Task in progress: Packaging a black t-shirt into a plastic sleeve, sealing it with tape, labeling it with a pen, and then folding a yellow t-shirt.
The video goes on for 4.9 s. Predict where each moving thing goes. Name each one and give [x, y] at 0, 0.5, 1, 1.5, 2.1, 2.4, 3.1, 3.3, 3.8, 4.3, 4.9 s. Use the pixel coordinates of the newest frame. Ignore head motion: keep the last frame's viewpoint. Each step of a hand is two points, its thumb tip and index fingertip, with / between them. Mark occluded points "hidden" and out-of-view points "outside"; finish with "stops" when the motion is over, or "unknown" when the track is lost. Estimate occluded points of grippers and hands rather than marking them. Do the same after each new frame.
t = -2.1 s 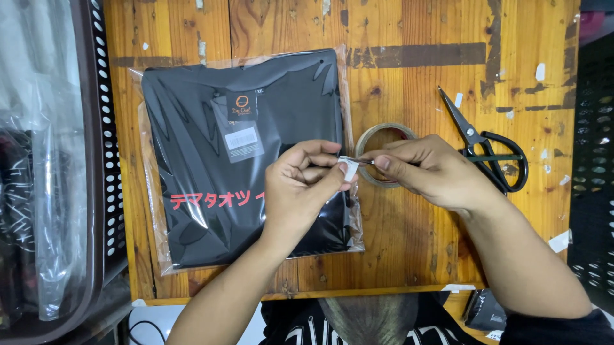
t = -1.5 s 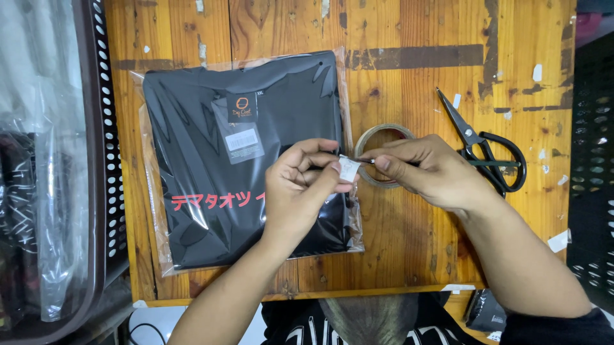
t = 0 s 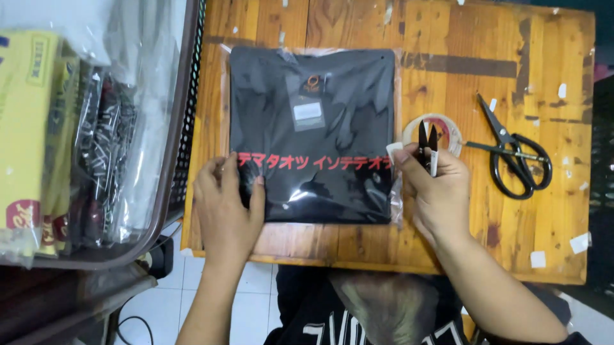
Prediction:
black t-shirt in clear sleeve: [312, 136] [305, 163] [306, 165] [312, 162] [324, 167] [324, 167] [324, 167] [322, 179] [330, 184] [301, 204] [198, 182]
small white label sticker: [394, 151] [395, 207] [391, 206] [392, 204] [392, 207] [395, 207] [395, 207] [392, 205] [406, 207] [404, 204] [325, 122]
small thread snips: [429, 149] [423, 218] [418, 215] [430, 209] [432, 207] [485, 194] [483, 185] [486, 198] stops
left hand: [258, 181]/[235, 154] [346, 271]/[341, 248] [375, 258]/[371, 237] [403, 248]/[391, 210] [401, 247]/[382, 204] [401, 250]/[393, 219] [341, 250]/[319, 224] [260, 205]/[231, 180] [250, 180]/[232, 157] [163, 235]/[185, 179] [105, 250]/[100, 208]
right hand: [394, 151]/[402, 151] [400, 207]/[403, 212] [392, 205]/[398, 204] [401, 200]/[418, 197] [398, 208]/[428, 197] [480, 205]/[491, 192] [453, 195]/[450, 192] [418, 195]/[427, 190] [433, 205]/[439, 169] [509, 195]/[474, 193] [303, 157]/[286, 121]

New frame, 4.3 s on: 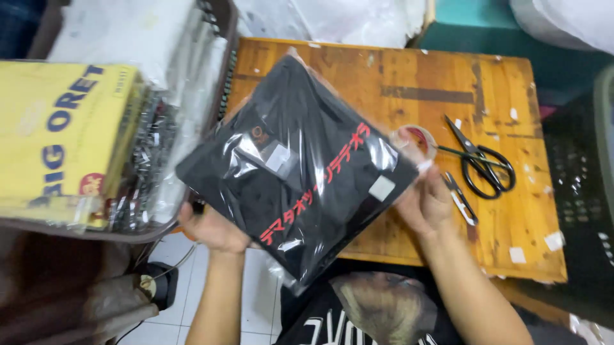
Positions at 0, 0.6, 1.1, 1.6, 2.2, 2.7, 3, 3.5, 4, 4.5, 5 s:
black t-shirt in clear sleeve: [297, 171] [243, 162] [28, 127] [51, 145] stops
small white label sticker: [382, 188] [319, 127] [100, 79] [94, 94] [94, 94] [94, 94] [94, 94] hidden hidden hidden hidden
roll of clear tape: [416, 144] [416, 144] [416, 144] [416, 144] [416, 144] [416, 144] [416, 144] [416, 144] [371, 144] [384, 147] [384, 147]
black scissors: [480, 163] [480, 163] [480, 163] [480, 163] [480, 163] [480, 163] [480, 163] [480, 163] [445, 139] [460, 143] [460, 143]
dark green pen: [472, 157] [472, 157] [472, 157] [472, 157] [472, 157] [472, 157] [472, 157] [472, 157] [460, 129] [446, 96] [436, 109]
left hand: [190, 206]/[211, 167] [144, 217]/[145, 186] outside outside [88, 182]/[61, 144] [105, 154]/[99, 115] [277, 178]/[273, 148] [341, 183]/[339, 146] [416, 186]/[421, 136] [462, 173]/[480, 127] [446, 177]/[448, 134]
right hand: [439, 151]/[418, 154] [301, 145]/[289, 119] [73, 99]/[92, 91] [70, 95]/[79, 53] [141, 138]/[128, 121] [325, 191]/[306, 170] [406, 206]/[419, 159] [401, 198]/[406, 158] [431, 152]/[428, 124] [592, 177]/[592, 174] outside

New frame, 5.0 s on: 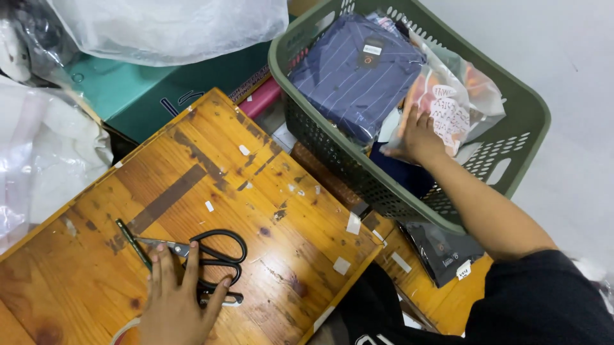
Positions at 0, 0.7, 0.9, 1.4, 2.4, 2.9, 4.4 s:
small thread snips: [226, 299] [226, 299] [226, 299] [226, 299] [226, 299] [226, 299] [202, 293]
roll of clear tape: [129, 334] [129, 334] [129, 334] [129, 334] [147, 312] [155, 301] [193, 207]
black scissors: [202, 256] [202, 256] [202, 256] [202, 256] [176, 278] [194, 251] [225, 170]
dark green pen: [136, 245] [136, 245] [136, 245] [136, 245] [99, 280] [116, 262] [159, 176]
frosted printed zip bag: [443, 103] [388, 128] [367, 187] [322, 206] outside outside [119, 344]
yellow printed t-shirt: [436, 107] [386, 128] [365, 195] [320, 212] outside outside outside
left hand: [228, 281]/[194, 241] [285, 270]/[293, 240] [265, 234]/[303, 210] [285, 235]/[277, 214] outside outside outside
right hand: [383, 155]/[417, 104] [422, 184]/[394, 168] [366, 271]/[334, 258] [375, 205]/[389, 175] outside/[72, 318] [148, 331]/[116, 280] [205, 289]/[195, 278]

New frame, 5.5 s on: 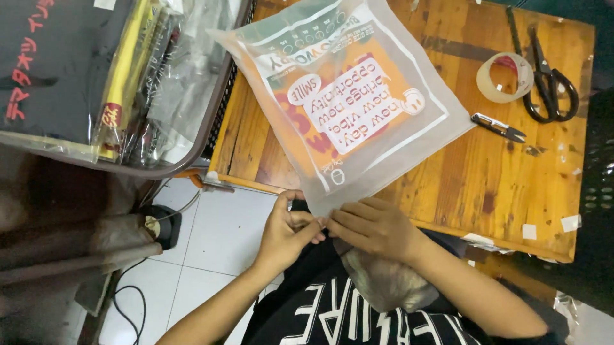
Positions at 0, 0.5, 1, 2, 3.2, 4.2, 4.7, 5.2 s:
frosted printed zip bag: [343, 101] [342, 100] [338, 104] [320, 106] [338, 91] [333, 115] [263, 89] [151, 46]
yellow printed t-shirt: [336, 86] [333, 85] [329, 93] [318, 98] [326, 93] [395, 189] [406, 166] [382, 91]
left hand: [321, 224]/[307, 200] [313, 220]/[296, 191] [309, 220]/[294, 195] [327, 216]/[327, 201] [360, 164]/[357, 160] outside/[239, 1] unknown
right hand: [333, 227]/[328, 224] [338, 216]/[340, 215] [327, 213]/[330, 212] [407, 177]/[405, 182] [358, 165]/[355, 158] [427, 220]/[415, 213] [420, 253]/[400, 212] [354, 169]/[357, 118]

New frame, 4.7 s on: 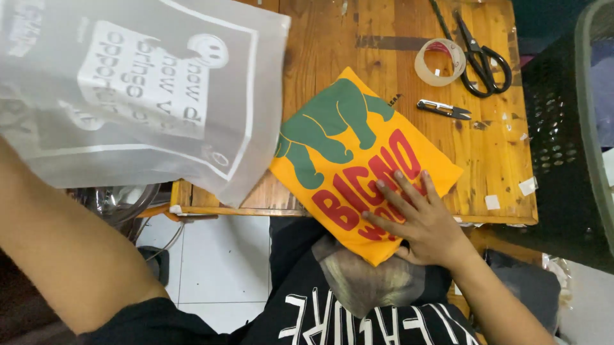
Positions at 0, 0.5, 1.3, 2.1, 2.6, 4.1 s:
frosted printed zip bag: [205, 117] [73, 99] [205, 176] [209, 195] [230, 255] hidden
yellow printed t-shirt: [363, 165] [329, 96] [320, 90] stops
right hand: [386, 248]/[362, 211] [314, 177]/[307, 127] [267, 217]/[246, 200] [254, 232]/[243, 231] [250, 226]/[236, 224] [267, 216]/[258, 213]

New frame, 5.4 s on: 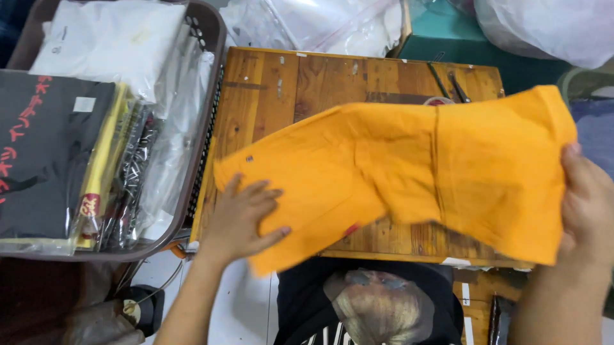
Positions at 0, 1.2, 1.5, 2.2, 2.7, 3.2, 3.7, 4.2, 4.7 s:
yellow printed t-shirt: [403, 168] [327, 153] [333, 154] [349, 163] [340, 170] [341, 201] [354, 206] [338, 179] [341, 178]
left hand: [289, 231]/[277, 211] [350, 158]/[344, 127] [350, 158]/[344, 126] [318, 128]/[323, 97] [429, 273]/[436, 261] [302, 307]/[302, 313] [257, 282]/[268, 276] [240, 248]/[235, 236] [282, 241]/[278, 218]
right hand: [569, 148]/[544, 155] [415, 213]/[418, 200] [368, 204]/[361, 186] [442, 266]/[437, 261] [441, 273]/[443, 262] [454, 281]/[473, 278] [542, 202]/[557, 214] [527, 188]/[525, 196] [415, 232]/[417, 212]

